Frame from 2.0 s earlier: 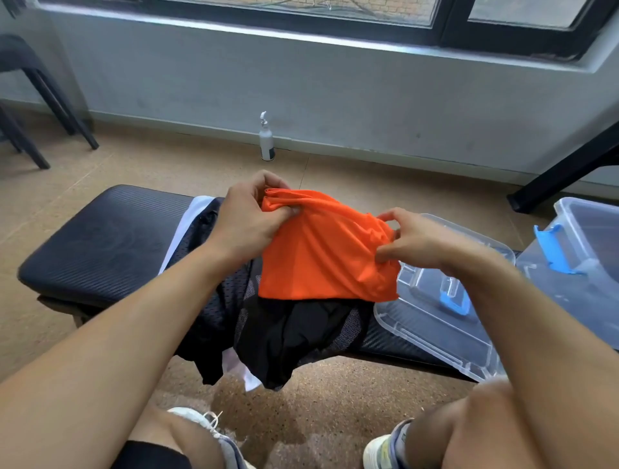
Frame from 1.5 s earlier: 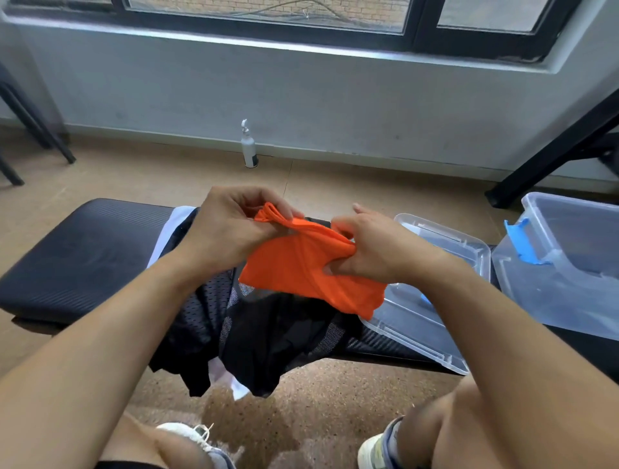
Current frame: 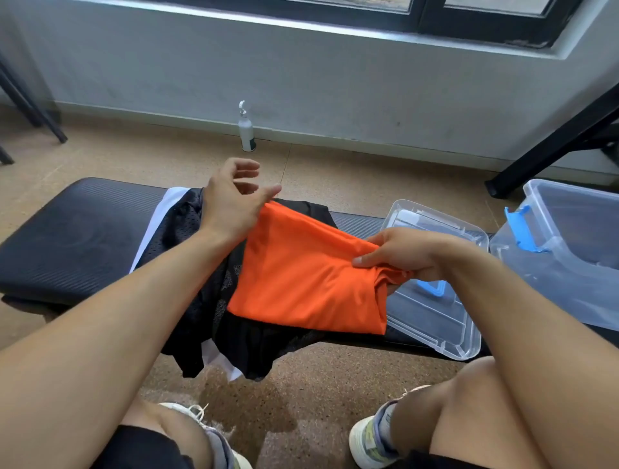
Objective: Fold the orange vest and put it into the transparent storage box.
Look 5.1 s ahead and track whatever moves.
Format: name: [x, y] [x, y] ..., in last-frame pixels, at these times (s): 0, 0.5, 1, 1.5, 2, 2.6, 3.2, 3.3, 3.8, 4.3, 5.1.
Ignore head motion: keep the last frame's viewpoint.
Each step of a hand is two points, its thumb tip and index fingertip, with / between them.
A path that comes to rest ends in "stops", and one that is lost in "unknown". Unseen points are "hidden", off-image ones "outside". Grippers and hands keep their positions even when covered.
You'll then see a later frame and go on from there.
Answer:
orange vest: [309, 273] [294, 254] [286, 272] [281, 272] [304, 270] [342, 264] [406, 295] [413, 292] outside [617, 214] [596, 272]
left hand: [280, 186]/[261, 169] [375, 289]/[351, 267] [275, 254]/[279, 235] [277, 257]/[253, 261] [322, 251]/[315, 241] [337, 220]/[312, 196] [385, 215]/[379, 228] [396, 208]/[389, 221] [496, 209]/[481, 181] [575, 268]/[549, 206] [607, 327]/[556, 201]
right hand: [353, 265]/[354, 268] [328, 245]/[327, 247] [312, 260]/[317, 235] [294, 270]/[310, 227] [319, 211]/[313, 239] [361, 274]/[342, 243] [388, 272]/[381, 258] [398, 270]/[392, 252] outside outside [574, 250]/[565, 243]

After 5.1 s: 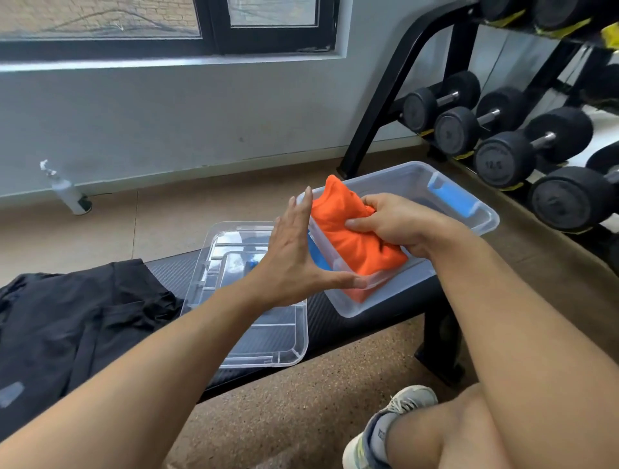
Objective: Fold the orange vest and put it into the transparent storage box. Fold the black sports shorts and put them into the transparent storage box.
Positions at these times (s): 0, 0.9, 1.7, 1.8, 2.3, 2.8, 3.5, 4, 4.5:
orange vest: [356, 240] [354, 259] [334, 259] stops
black sports shorts with gray pattern: [82, 324] [82, 324] [82, 324] [82, 324] [82, 324] [111, 352] [112, 335] [117, 314] [135, 364]
left hand: [365, 288]/[311, 189] [363, 283]/[315, 186] [290, 264]/[254, 211] [229, 260]/[202, 221] [83, 347]/[67, 321] [44, 306]/[22, 298] outside outside [62, 319]/[50, 318]
right hand: [346, 224]/[341, 219] [374, 270]/[348, 240] [311, 182]/[295, 178] [246, 212]/[228, 212] [134, 325]/[125, 289] [102, 224]/[90, 232] [68, 351]/[46, 321] [37, 267]/outside [90, 351]/[78, 340]

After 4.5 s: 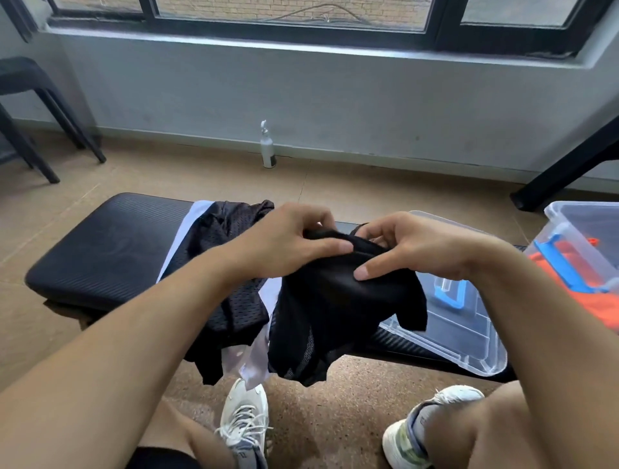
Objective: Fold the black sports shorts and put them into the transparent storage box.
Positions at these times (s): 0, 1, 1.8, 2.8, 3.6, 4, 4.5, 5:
black sports shorts with gray pattern: [331, 300] [304, 283] [317, 283] [325, 276] [350, 281] [341, 301] [338, 297] [344, 287]
left hand: [353, 243]/[340, 239] [199, 144]/[199, 165] [289, 199]/[277, 207] [214, 149]/[219, 174] [307, 193]/[288, 197] [330, 212]/[331, 213] [319, 212]/[318, 207] [318, 188]/[325, 187]
right hand: [358, 275]/[349, 263] [374, 291]/[381, 283] [366, 261]/[381, 269] [382, 259]/[402, 264] [391, 185]/[395, 193] [338, 217]/[328, 208] [339, 235]/[331, 207] [355, 209]/[389, 211]

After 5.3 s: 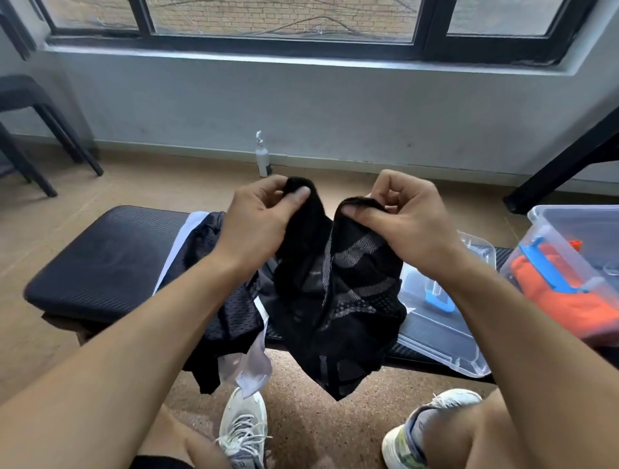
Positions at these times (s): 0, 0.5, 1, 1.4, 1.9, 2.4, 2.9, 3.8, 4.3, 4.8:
black sports shorts with gray pattern: [334, 288] [333, 293] [304, 275] [328, 286] [338, 288] [323, 323] [323, 317] [334, 311] [341, 311] [331, 309]
left hand: [305, 193]/[310, 193] [317, 196]/[316, 198] [273, 179]/[274, 183] [298, 203]/[288, 204] [308, 207]/[285, 209] [328, 226]/[309, 223] [309, 207]/[297, 214] [298, 195]/[296, 207] [268, 206]/[270, 216] [279, 206]/[282, 213]
right hand: [344, 208]/[383, 213] [327, 260]/[339, 257] [351, 238]/[379, 229] [415, 176]/[443, 180] [411, 176]/[411, 168] [326, 241]/[330, 229] [334, 235]/[353, 232] [382, 207]/[379, 204] [380, 236]/[371, 209] [328, 213]/[323, 217]

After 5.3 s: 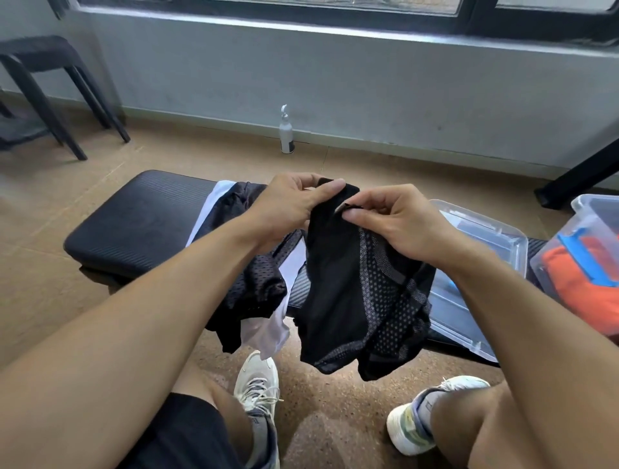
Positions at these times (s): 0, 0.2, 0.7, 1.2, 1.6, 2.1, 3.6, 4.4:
black sports shorts with gray pattern: [362, 288] [364, 289] [350, 272] [352, 261] [379, 242] [429, 229] [352, 259] [378, 269]
left hand: [342, 183]/[344, 193] [354, 205]/[354, 196] [307, 164]/[314, 162] [272, 150]/[279, 148] [276, 96]/[284, 94] [283, 75]/[293, 88] [281, 250]/[271, 255] [364, 265]/[349, 222]
right hand: [344, 214]/[340, 211] [346, 207]/[362, 203] [381, 246]/[403, 234] [457, 198]/[486, 199] [489, 136]/[506, 99] [584, 72]/outside [431, 317]/[456, 303] [447, 233]/[458, 248]

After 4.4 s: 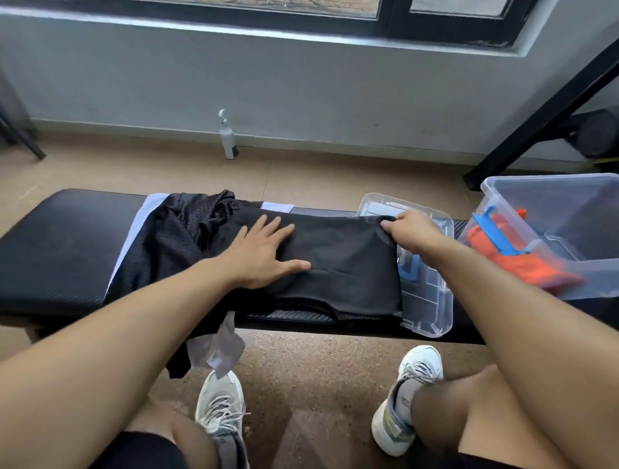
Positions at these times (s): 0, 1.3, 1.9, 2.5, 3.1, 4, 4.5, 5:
black sports shorts with gray pattern: [324, 266] [317, 271] [314, 270] [309, 271] [309, 265] [296, 270] [295, 278] [303, 245]
left hand: [308, 264]/[292, 224] [283, 200]/[290, 218] [290, 259]/[279, 242] [274, 263]/[264, 230] [299, 246]/[289, 188] [263, 285]/[268, 261] [279, 277]/[291, 234] [289, 258]/[284, 251]
right hand: [384, 224]/[394, 236] [326, 213]/[325, 204] [331, 221]/[334, 205] [320, 234]/[345, 231] [320, 222]/[331, 206] [338, 253]/[327, 253] [314, 284]/[324, 255] [318, 233]/[324, 209]

